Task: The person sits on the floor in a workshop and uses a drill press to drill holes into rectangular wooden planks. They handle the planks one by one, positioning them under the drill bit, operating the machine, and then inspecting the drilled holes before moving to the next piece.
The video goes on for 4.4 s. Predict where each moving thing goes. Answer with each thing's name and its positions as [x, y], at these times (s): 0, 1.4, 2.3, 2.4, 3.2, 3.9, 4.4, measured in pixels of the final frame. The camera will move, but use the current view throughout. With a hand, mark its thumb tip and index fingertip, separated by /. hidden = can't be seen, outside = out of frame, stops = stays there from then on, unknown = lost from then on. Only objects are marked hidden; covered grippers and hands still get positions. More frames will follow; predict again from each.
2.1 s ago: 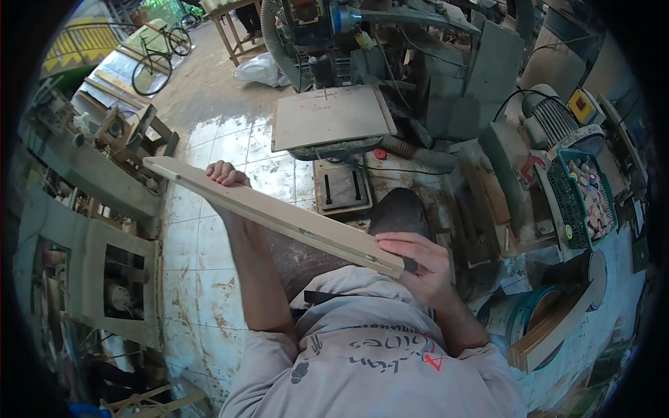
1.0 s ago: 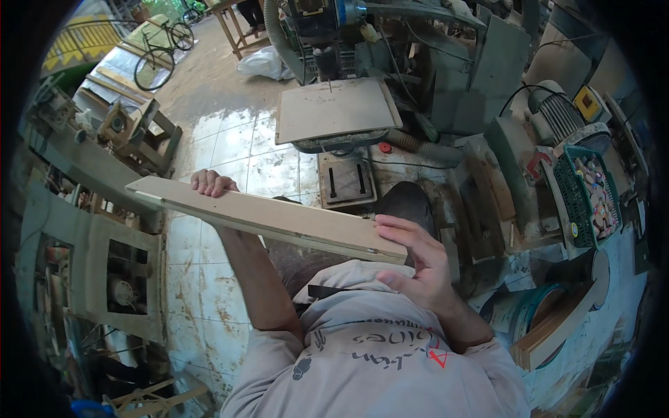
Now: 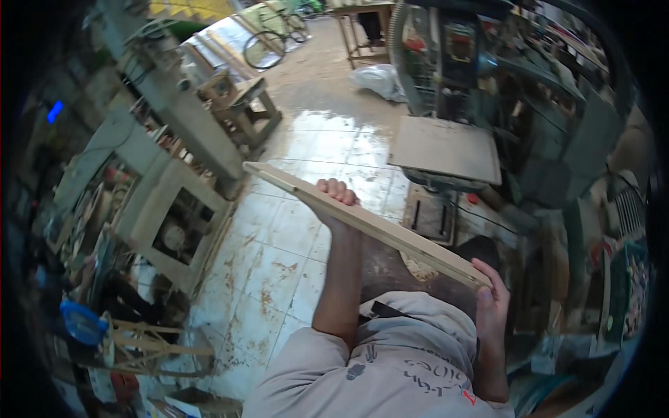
wooden drilling template with edge strips: [371, 219] [377, 192] [424, 212] [422, 211] [439, 193] [386, 158] [385, 155]
rectangular wooden plank: [368, 227] [364, 196] [423, 219] [421, 218] [439, 204] hidden hidden
left hand: [313, 187]/[322, 190] [347, 205]/[367, 192] [426, 231]/[392, 218] [427, 232]/[392, 219] [355, 210]/[346, 196] [335, 165]/[337, 162] [359, 163]/[386, 155]
right hand: [483, 287]/[475, 265] [448, 267]/[456, 240] [471, 237]/[481, 209] [475, 237]/[485, 211] [572, 201]/[564, 189] [461, 171]/[464, 161] [453, 162]/[455, 152]

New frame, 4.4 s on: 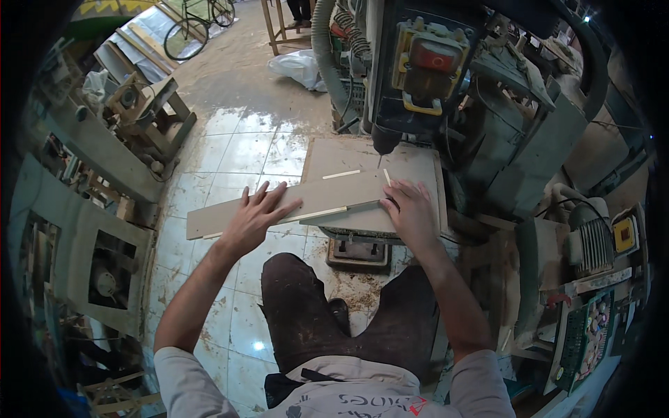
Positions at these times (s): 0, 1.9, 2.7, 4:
wooden drilling template with edge strips: [293, 203] [297, 199] [297, 198] [314, 234]
drill press feed handle: hidden [556, 54] [533, 158] hidden
left hand: [261, 215]/[295, 199] [262, 211]/[301, 196] [261, 210]/[299, 196] [305, 272]/[322, 223]
right hand: [383, 203]/[387, 188] [598, 44]/[583, 21] [581, 203]/[563, 203] [274, 332]/[280, 304]

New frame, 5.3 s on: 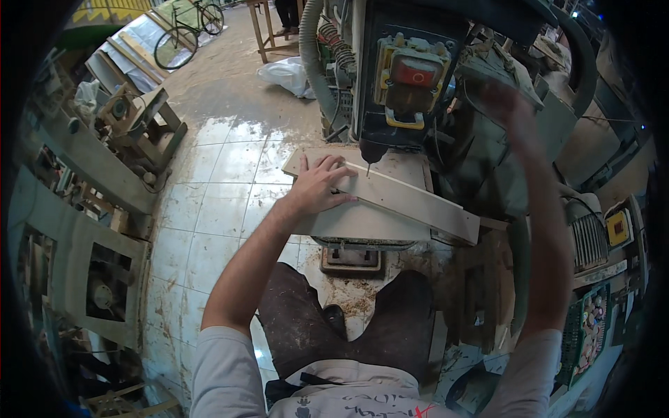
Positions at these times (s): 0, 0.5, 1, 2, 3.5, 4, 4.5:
wooden drilling template with edge strips: [385, 191] [378, 192] [377, 192] [376, 192] [360, 179] [359, 175] [362, 174]
drill press feed handle: hidden [515, 26] [531, 52] [531, 141] [505, 26] [517, 40] [530, 57]
right hand: [499, 90]/[486, 87] outside [582, 34]/[558, 4] [591, 165]/[573, 164] outside unknown

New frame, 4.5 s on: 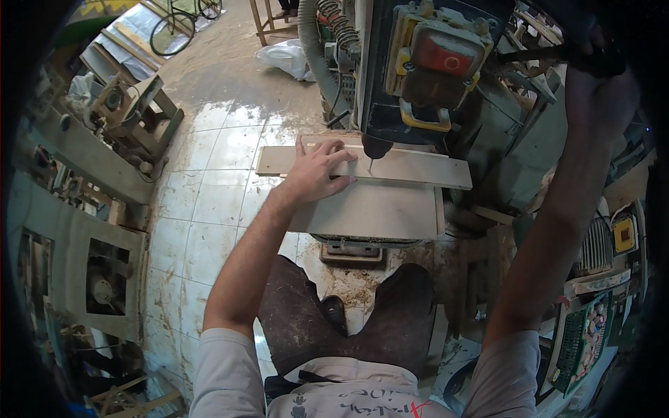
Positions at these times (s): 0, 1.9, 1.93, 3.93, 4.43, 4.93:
wooden drilling template with edge strips: [366, 164] [367, 166] [361, 167] [289, 208] stops
drill press feed handle: [565, 53] [536, 15] [530, 14] hidden hidden [566, 70]
left hand: [349, 181]/[351, 159] [343, 185]/[345, 162] [343, 186]/[344, 162] [349, 208]/[353, 183] stops

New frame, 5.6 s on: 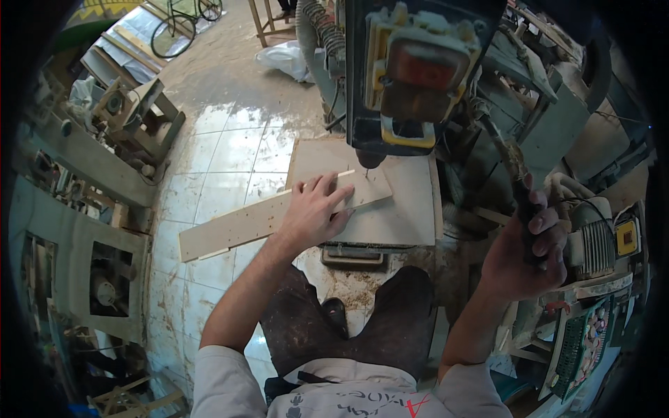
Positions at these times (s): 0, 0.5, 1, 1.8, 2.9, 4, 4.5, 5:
wooden drilling template with edge strips: [285, 213] [284, 209] [292, 240] [323, 313] [303, 305] [299, 279] [295, 280] [250, 274]
rectangular wooden plank: hidden hidden hidden [344, 292] [321, 285] [319, 290] [318, 289] [363, 300]
left hand: [347, 210]/[349, 187] [349, 210]/[352, 186] [353, 250]/[365, 225] [357, 307]/[358, 249] [317, 309]/[304, 240] [309, 302]/[304, 240] [307, 302]/[303, 239] [240, 269]/[263, 235]

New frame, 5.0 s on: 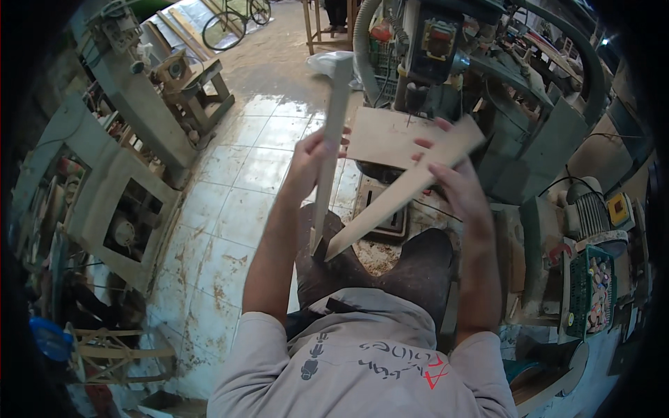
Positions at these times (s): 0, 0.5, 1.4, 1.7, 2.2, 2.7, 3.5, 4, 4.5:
wooden drilling template with edge strips: [331, 152] [267, 160] [290, 160] [286, 160] [283, 160] [283, 158] [279, 157] [277, 160] [270, 160]
rectangular wooden plank: [408, 186] [487, 267] [443, 332] [441, 331] [443, 327] [444, 321] [463, 340] stops
rectangular wooden plank: [554, 389] [554, 389] [554, 389] [554, 389] [554, 389] [554, 389] [554, 389] [538, 398] [564, 403]
left hand: [331, 138]/[346, 129] [256, 137]/[266, 123] [287, 125]/[295, 111] [284, 126]/[290, 111] [281, 124]/[289, 111] [280, 126]/[289, 113] [272, 119]/[281, 111] [264, 123]/[281, 117] [248, 124]/[265, 116]
right hand: [432, 165]/[439, 125] [529, 298]/[531, 285] [430, 388]/[431, 385] [427, 380]/[431, 377] [430, 374]/[433, 372] [424, 364]/[442, 365] [483, 360]/[487, 357] [525, 390]/[538, 395] [556, 416]/[562, 395]

